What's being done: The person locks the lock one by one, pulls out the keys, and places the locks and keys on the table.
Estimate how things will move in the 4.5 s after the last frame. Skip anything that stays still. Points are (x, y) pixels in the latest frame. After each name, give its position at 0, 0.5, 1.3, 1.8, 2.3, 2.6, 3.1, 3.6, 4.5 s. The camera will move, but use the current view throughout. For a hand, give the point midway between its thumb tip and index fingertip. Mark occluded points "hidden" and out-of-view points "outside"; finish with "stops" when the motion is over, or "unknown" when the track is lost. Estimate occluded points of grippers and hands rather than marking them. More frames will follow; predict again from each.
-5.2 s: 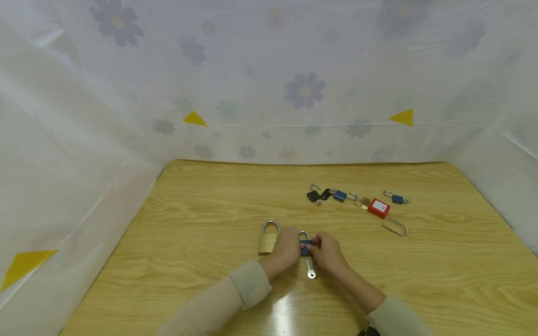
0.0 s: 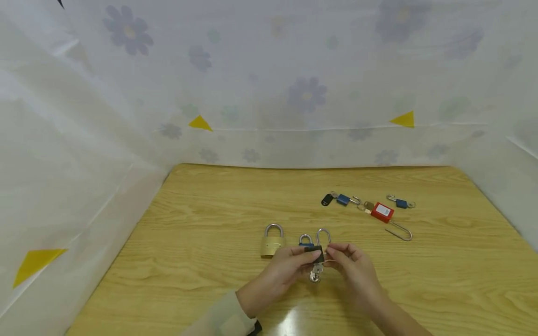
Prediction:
black padlock: hidden (324, 260) (321, 261) (317, 262) (318, 259) (318, 259) (320, 260) (321, 260) (316, 249)
silver key with ring: hidden (325, 278) (321, 278) (317, 278) (319, 276) (318, 274) (321, 278) (321, 278) (318, 264)

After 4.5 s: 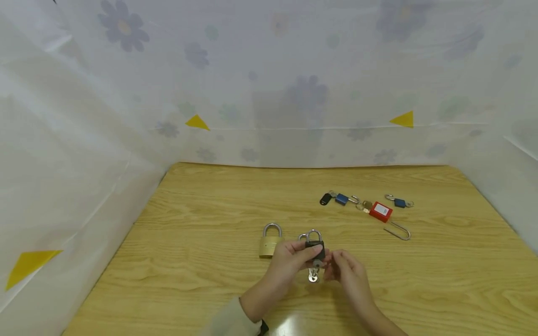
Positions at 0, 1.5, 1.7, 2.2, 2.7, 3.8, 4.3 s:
black padlock: (315, 249) (315, 246) (315, 245) (313, 244) (297, 238) (299, 248) (302, 250)
silver key with ring: (317, 264) (316, 267) (315, 268) (316, 265) (330, 260) (345, 275) (345, 275)
left hand: (325, 248) (324, 243) (323, 242) (321, 238) (307, 236) (308, 245) (310, 248)
right hand: (332, 253) (320, 270) (319, 270) (319, 269) (333, 262) (351, 280) (350, 281)

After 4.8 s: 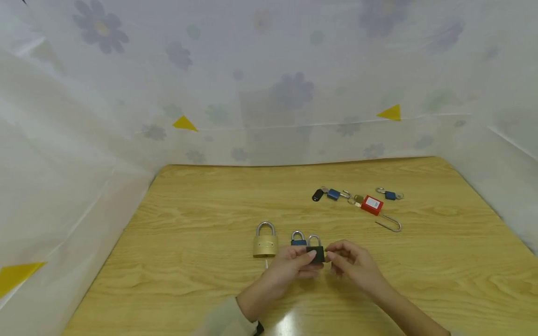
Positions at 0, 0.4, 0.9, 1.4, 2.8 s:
black padlock: hidden (322, 252) (333, 241) (331, 245) (332, 248)

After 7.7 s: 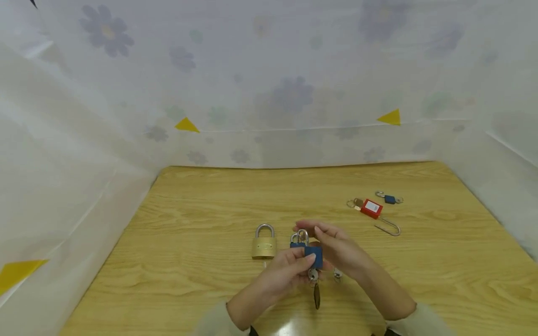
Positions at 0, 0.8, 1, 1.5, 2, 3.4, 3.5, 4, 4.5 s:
key with black tag: (316, 289) (307, 288) (309, 286) (307, 284) (309, 281) (314, 287) (314, 285) (315, 279) (316, 285)
right hand: (307, 226) (309, 242) (311, 242) (310, 242) (311, 242) (316, 242) (318, 243) (320, 239) (316, 238)

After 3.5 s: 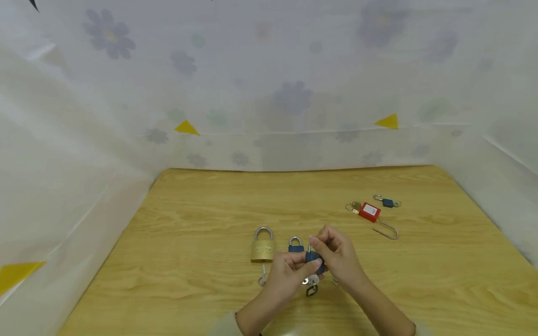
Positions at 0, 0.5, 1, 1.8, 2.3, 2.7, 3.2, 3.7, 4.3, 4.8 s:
blue padlock: (316, 261) (316, 260) (315, 261) (307, 250) (307, 246) (307, 247) (310, 246) (308, 243) (296, 239) (293, 242)
key with black tag: (313, 287) (314, 281) (314, 288) (307, 274) (307, 274) (308, 276) (309, 275) (310, 275) (338, 269) (368, 277)
left hand: (326, 262) (327, 262) (326, 263) (318, 249) (317, 245) (318, 245) (321, 243) (320, 239) (306, 234) (304, 238)
right hand: (317, 245) (319, 241) (314, 241) (328, 235) (311, 263) (311, 266) (314, 266) (315, 268) (341, 260) (370, 265)

